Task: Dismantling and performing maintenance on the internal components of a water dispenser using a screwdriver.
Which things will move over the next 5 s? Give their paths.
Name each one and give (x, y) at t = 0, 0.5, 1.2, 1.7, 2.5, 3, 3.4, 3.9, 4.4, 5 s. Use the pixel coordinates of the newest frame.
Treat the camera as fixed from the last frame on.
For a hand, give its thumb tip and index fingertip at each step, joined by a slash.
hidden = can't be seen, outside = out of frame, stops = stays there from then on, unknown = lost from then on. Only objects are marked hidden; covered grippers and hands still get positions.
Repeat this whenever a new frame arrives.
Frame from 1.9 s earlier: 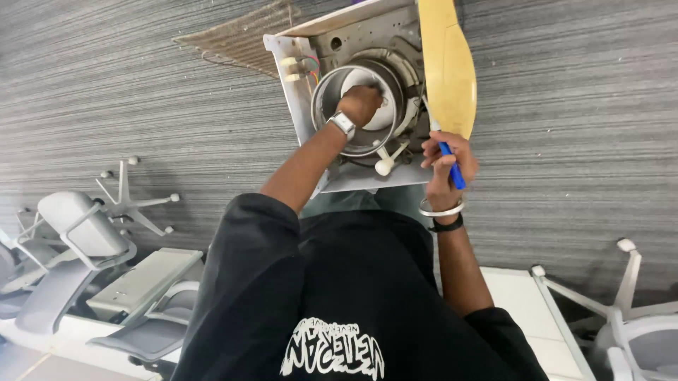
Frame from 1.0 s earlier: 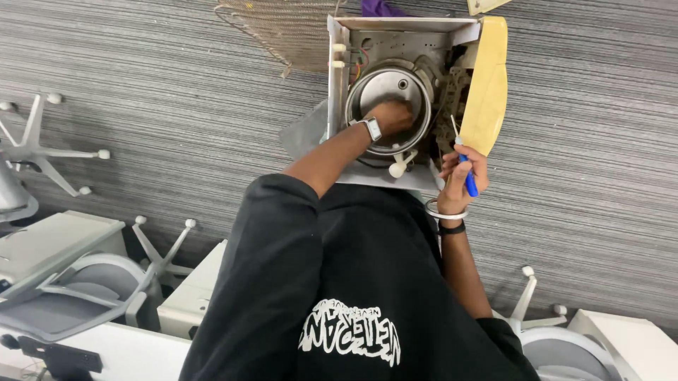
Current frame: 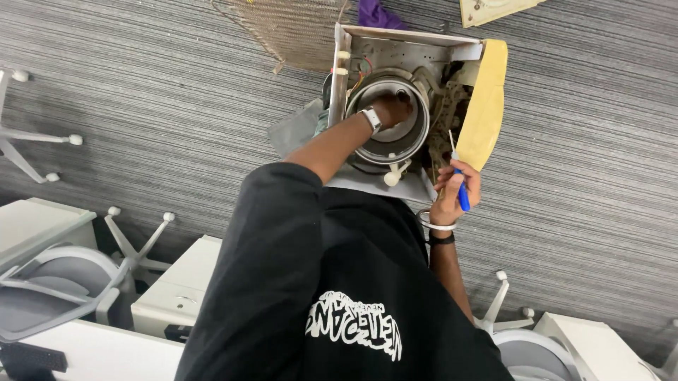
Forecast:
left hand: (393, 121)/(400, 114) (395, 119)/(392, 117) (381, 118)/(386, 115) (398, 125)/(399, 118) (406, 124)/(405, 124) (407, 115)/(411, 117) (405, 129)/(400, 129) (412, 129)/(406, 126) (399, 112)/(403, 97) (408, 117)/(406, 118)

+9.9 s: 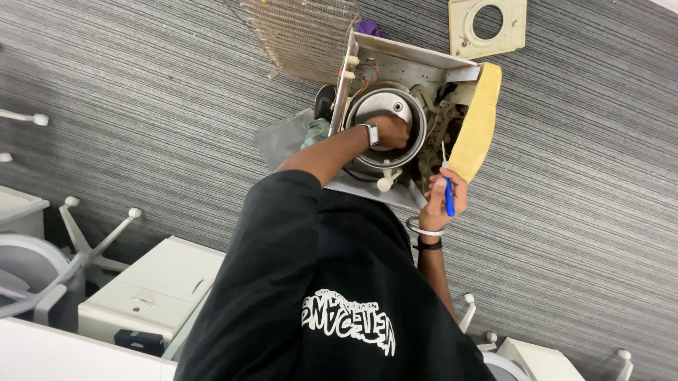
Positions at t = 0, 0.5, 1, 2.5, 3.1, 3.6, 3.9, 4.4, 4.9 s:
blue-handled screwdriver: (447, 181) (448, 181) (448, 180) (446, 180) (445, 180) (400, 136) (374, 133) (369, 128) (363, 131)
left hand: (398, 141)/(393, 139) (399, 123)/(391, 122) (401, 134)/(401, 129) (387, 132)/(385, 130) (377, 138)/(377, 137) (352, 165)/(346, 161) (345, 153)/(340, 145) (338, 143)/(335, 142) (337, 142)/(337, 132)
right hand: (442, 178)/(444, 170) (443, 177)/(445, 170) (443, 176)/(444, 168) (441, 177)/(442, 169) (440, 177)/(440, 168) (402, 129)/(392, 130) (366, 130)/(369, 128) (364, 128)/(366, 121) (359, 130)/(360, 125)

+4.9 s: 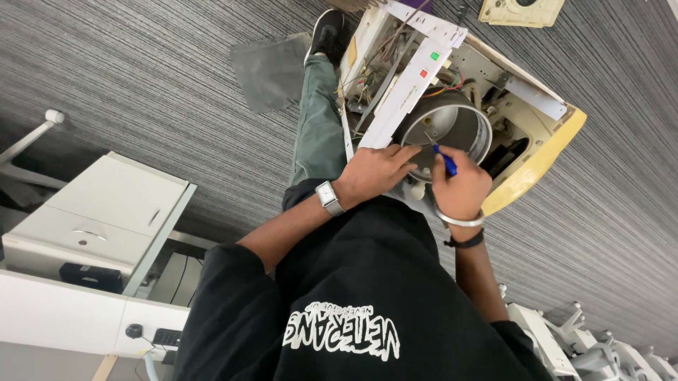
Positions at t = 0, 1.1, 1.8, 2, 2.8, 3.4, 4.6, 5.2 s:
blue-handled screwdriver: (443, 157) (349, 109) (375, 102) (435, 103) (457, 94) (457, 99) (451, 118) (419, 191)
left hand: (413, 165)/(414, 152) (367, 117)/(369, 127) (377, 116)/(370, 124) (424, 122)/(409, 116) (425, 107)/(425, 116) (425, 107)/(423, 115) (421, 124)/(425, 122) (405, 169)/(410, 162)
right hand: (438, 155)/(441, 148) (418, 122)/(420, 121) (421, 125)/(421, 125) (421, 138)/(428, 133) (485, 140)/(486, 146) (477, 142)/(484, 145) (469, 155)/(486, 147) (437, 193)/(424, 191)

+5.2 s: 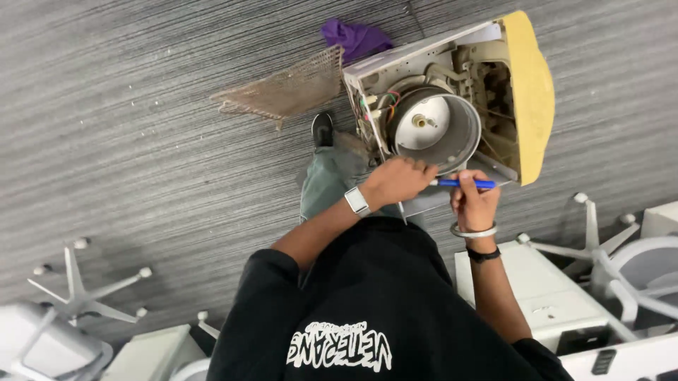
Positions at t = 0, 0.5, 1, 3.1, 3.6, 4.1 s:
blue-handled screwdriver: (450, 183) (471, 242) (438, 267) hidden (500, 165) (504, 150)
left hand: (423, 178)/(421, 171) (401, 176)/(389, 165) (369, 205)/(358, 198) unknown
right hand: (465, 174)/(456, 179) (500, 270)/(477, 245) (461, 285)/(443, 267) (483, 191)/(481, 187) (487, 170)/(490, 166) (493, 160)/(501, 160)

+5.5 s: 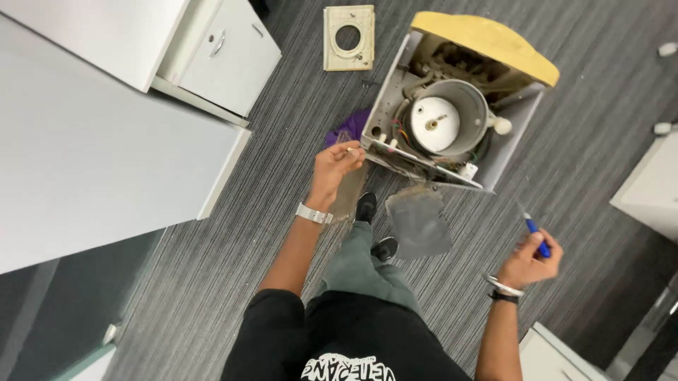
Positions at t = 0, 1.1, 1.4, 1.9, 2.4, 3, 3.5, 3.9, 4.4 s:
blue-handled screwdriver: (533, 228) (458, 314) (466, 325) (457, 308) (411, 229) (363, 218) (404, 115) (422, 76) (417, 76)
rusty wire grille: (347, 185) (347, 185) (347, 185) (352, 206) (340, 200) (339, 201) (339, 201) (339, 201) hidden
left hand: (356, 152)/(359, 144) (427, 129)/(427, 116) (340, 205)/(312, 179) (339, 221)/(329, 195) (326, 216)/(326, 194) (393, 65)/(402, 31) (442, 50)/(461, 17) (442, 41)/(460, 19) (445, 39)/(464, 16)
right hand: (537, 235)/(538, 235) (461, 310)/(461, 311) (466, 320)/(467, 322) (461, 304)/(459, 304) (413, 245)/(416, 239) (352, 228)/(363, 223) (397, 129)/(399, 120) (412, 82)/(419, 84) (407, 77)/(417, 82)

